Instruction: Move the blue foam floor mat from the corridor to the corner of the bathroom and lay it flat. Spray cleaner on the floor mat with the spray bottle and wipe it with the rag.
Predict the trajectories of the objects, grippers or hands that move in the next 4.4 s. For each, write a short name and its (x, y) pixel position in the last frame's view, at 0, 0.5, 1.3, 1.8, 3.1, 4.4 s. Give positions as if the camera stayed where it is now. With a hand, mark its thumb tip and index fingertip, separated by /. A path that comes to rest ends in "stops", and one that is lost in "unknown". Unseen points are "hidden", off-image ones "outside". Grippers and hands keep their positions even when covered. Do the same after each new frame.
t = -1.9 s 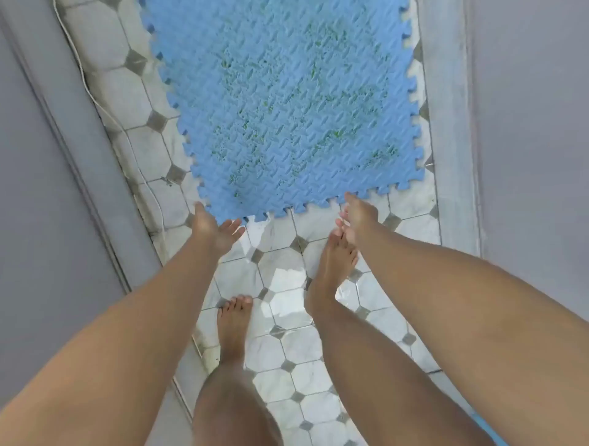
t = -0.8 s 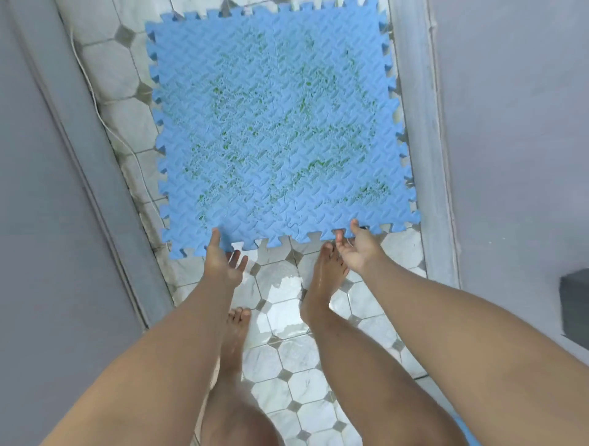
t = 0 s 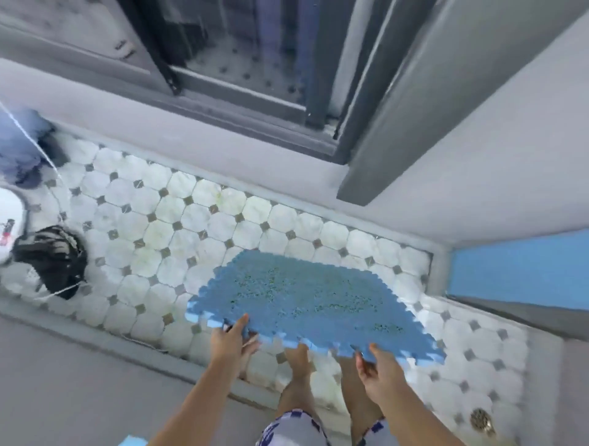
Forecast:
blue foam floor mat: (311, 302) (402, 360) (468, 395) (489, 390) (452, 378) (452, 378)
left hand: (249, 319)/(243, 324) (449, 336)/(429, 325) (579, 392)/(561, 377) (583, 395)/(561, 373) outside outside
right hand: (365, 345)/(366, 348) outside outside outside outside outside

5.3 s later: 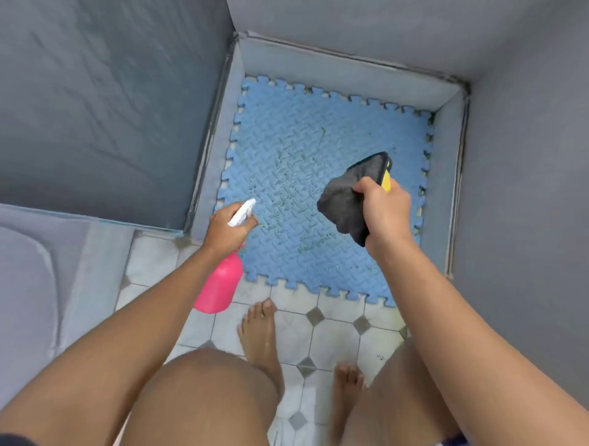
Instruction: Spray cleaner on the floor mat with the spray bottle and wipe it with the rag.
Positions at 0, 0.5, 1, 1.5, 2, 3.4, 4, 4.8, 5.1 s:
pink spray bottle: (221, 273) (214, 276) (206, 286) (181, 309) (202, 292) (203, 278) (190, 298) (179, 301) (189, 299)
dark gray and yellow rag: (354, 198) (310, 174) (323, 186) (313, 189) (316, 186) (319, 186) (318, 189) (228, 239) (265, 184)
left hand: (254, 221)/(250, 222) (243, 227)/(235, 238) (234, 238)/(225, 253) (219, 269)/(207, 277) (255, 266)/(241, 272) (233, 223)/(225, 238) (240, 254)/(224, 261) (195, 243)/(199, 249) (215, 245)/(212, 252)
right hand: (357, 186)/(359, 186) (308, 167)/(312, 164) (318, 180)/(324, 171) (307, 184)/(313, 172) (312, 179)/(318, 170) (317, 178)/(322, 169) (315, 181)/(319, 173) (239, 263)/(226, 254) (272, 200)/(263, 190)

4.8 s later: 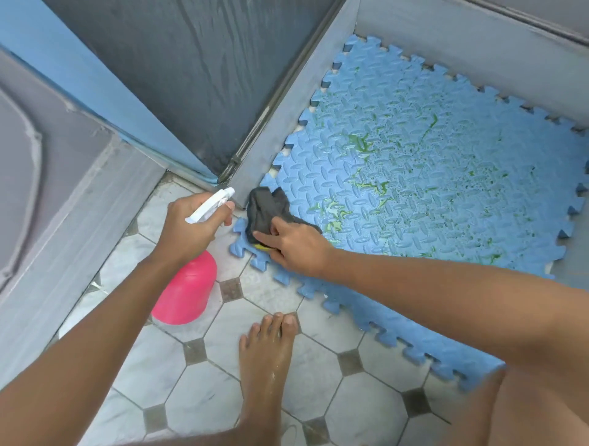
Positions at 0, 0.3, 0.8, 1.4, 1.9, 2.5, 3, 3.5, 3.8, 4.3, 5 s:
pink spray bottle: (187, 279) (200, 282) (192, 278) (203, 280) (268, 248) (273, 252) (263, 249) (263, 249) (276, 258) (329, 259) (327, 256)
dark gray and yellow rag: (271, 216) (341, 160) (285, 186) (297, 216) (481, 168) (449, 191) (403, 182) (338, 290) (457, 228) (526, 209) (477, 304)
left hand: (228, 202)/(230, 212) (253, 212)/(245, 223) (239, 207)/(241, 211) (270, 215)/(260, 231) (362, 217)/(330, 218) (358, 224)/(332, 225) (344, 213)/(334, 215) (346, 213)/(336, 214) (365, 249)/(344, 246) (425, 295)/(396, 269) (433, 254)/(396, 239)
right hand: (273, 252)/(261, 236) (344, 184)/(337, 168) (300, 203)/(285, 194) (319, 235)/(303, 222) (498, 159)/(490, 152) (432, 214)/(438, 199) (408, 207)/(401, 189) (369, 307)/(350, 308) (469, 253)/(457, 241) (512, 226)/(524, 217) (506, 321)/(489, 312)

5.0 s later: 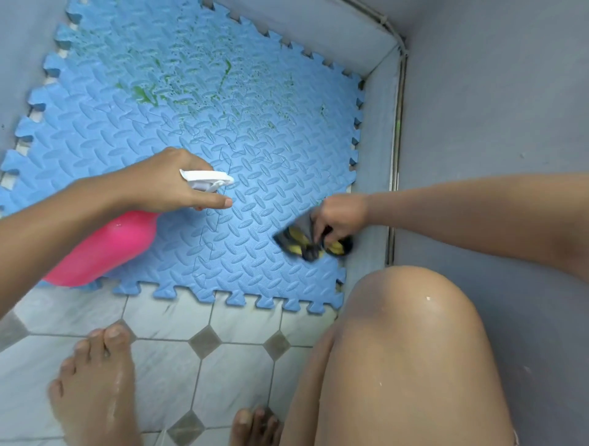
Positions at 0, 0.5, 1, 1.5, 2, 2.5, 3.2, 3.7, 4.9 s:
pink spray bottle: (112, 241) (116, 235) (88, 222) (73, 208) (82, 209) (107, 217) (58, 209) (2, 210) (36, 134)
dark gray and yellow rag: (306, 239) (257, 231) (300, 153) (269, 141) (259, 142) (321, 153) (293, 127) (229, 112) (158, 120)
left hand: (236, 203)/(203, 199) (234, 189)/(202, 194) (158, 119)/(137, 143) (124, 95)/(86, 120) (163, 111)/(130, 133) (206, 141)/(172, 146) (120, 110)/(79, 118) (85, 109)/(34, 114) (132, 49)/(98, 69)
right hand: (327, 245)/(316, 242) (274, 242)/(264, 235) (292, 166)/(294, 156) (259, 152)/(259, 141) (253, 152)/(254, 142) (316, 156)/(321, 149) (278, 127)/(288, 124) (227, 123)/(232, 113) (167, 140)/(158, 130)

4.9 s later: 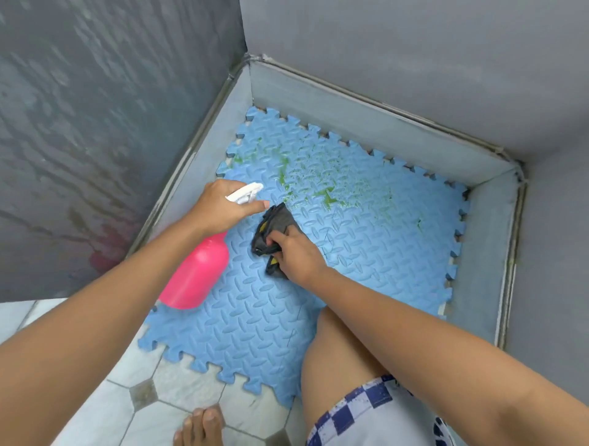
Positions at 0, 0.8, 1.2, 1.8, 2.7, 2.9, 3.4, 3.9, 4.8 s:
pink spray bottle: (199, 265) (254, 245) (255, 246) (245, 248) (228, 264) (210, 268) (196, 260) (194, 259) (184, 278)
dark gray and yellow rag: (273, 235) (439, 242) (327, 177) (376, 163) (322, 183) (393, 172) (341, 147) (308, 135) (274, 131)
left hand: (268, 200)/(242, 213) (331, 193)/(313, 210) (325, 190)/(310, 196) (314, 188)/(293, 195) (287, 197)/(265, 205) (265, 197)/(245, 213) (236, 175)/(218, 194) (231, 179)/(206, 192) (209, 199)/(189, 210)
right hand: (277, 252)/(272, 242) (432, 245)/(442, 237) (320, 200)/(316, 183) (368, 176)/(368, 161) (323, 197)/(317, 180) (391, 185)/(395, 170) (321, 163)/(333, 151) (319, 147)/(313, 135) (274, 153)/(270, 130)

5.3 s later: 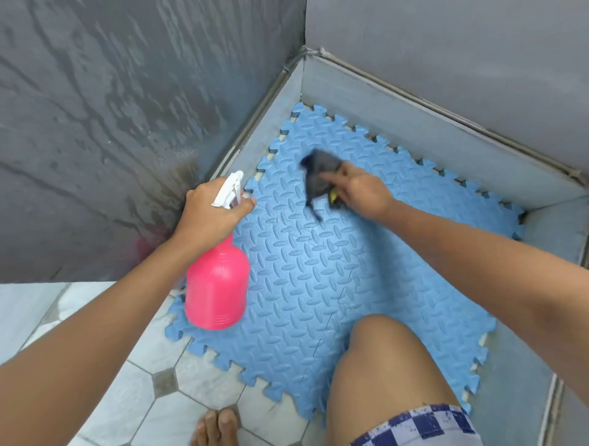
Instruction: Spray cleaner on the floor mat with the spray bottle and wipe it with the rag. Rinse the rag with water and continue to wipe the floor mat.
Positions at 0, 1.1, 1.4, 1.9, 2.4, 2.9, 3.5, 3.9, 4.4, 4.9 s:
pink spray bottle: (217, 276) (219, 273) (257, 259) (262, 249) (252, 253) (251, 255) (109, 393) (4, 375) (16, 330) outside
dark gray and yellow rag: (321, 177) (290, 171) (449, 198) (497, 212) (302, 162) (474, 195) (240, 224) (218, 264) (215, 264) (204, 272)
left hand: (252, 196)/(233, 207) (268, 200)/(246, 205) (334, 209)/(306, 208) (318, 179)/(296, 194) (292, 182)/(272, 182) (306, 193)/(292, 192) (197, 310)/(184, 316) (15, 288)/(24, 285) (25, 288)/(24, 291) outside
right hand: (336, 189)/(321, 175) (302, 190)/(293, 176) (450, 218)/(452, 201) (484, 222)/(497, 212) (305, 186)/(299, 165) (464, 205)/(477, 193) (242, 250)/(231, 229) (214, 288)/(205, 265) (212, 289)/(204, 266) (210, 256)/(193, 258)

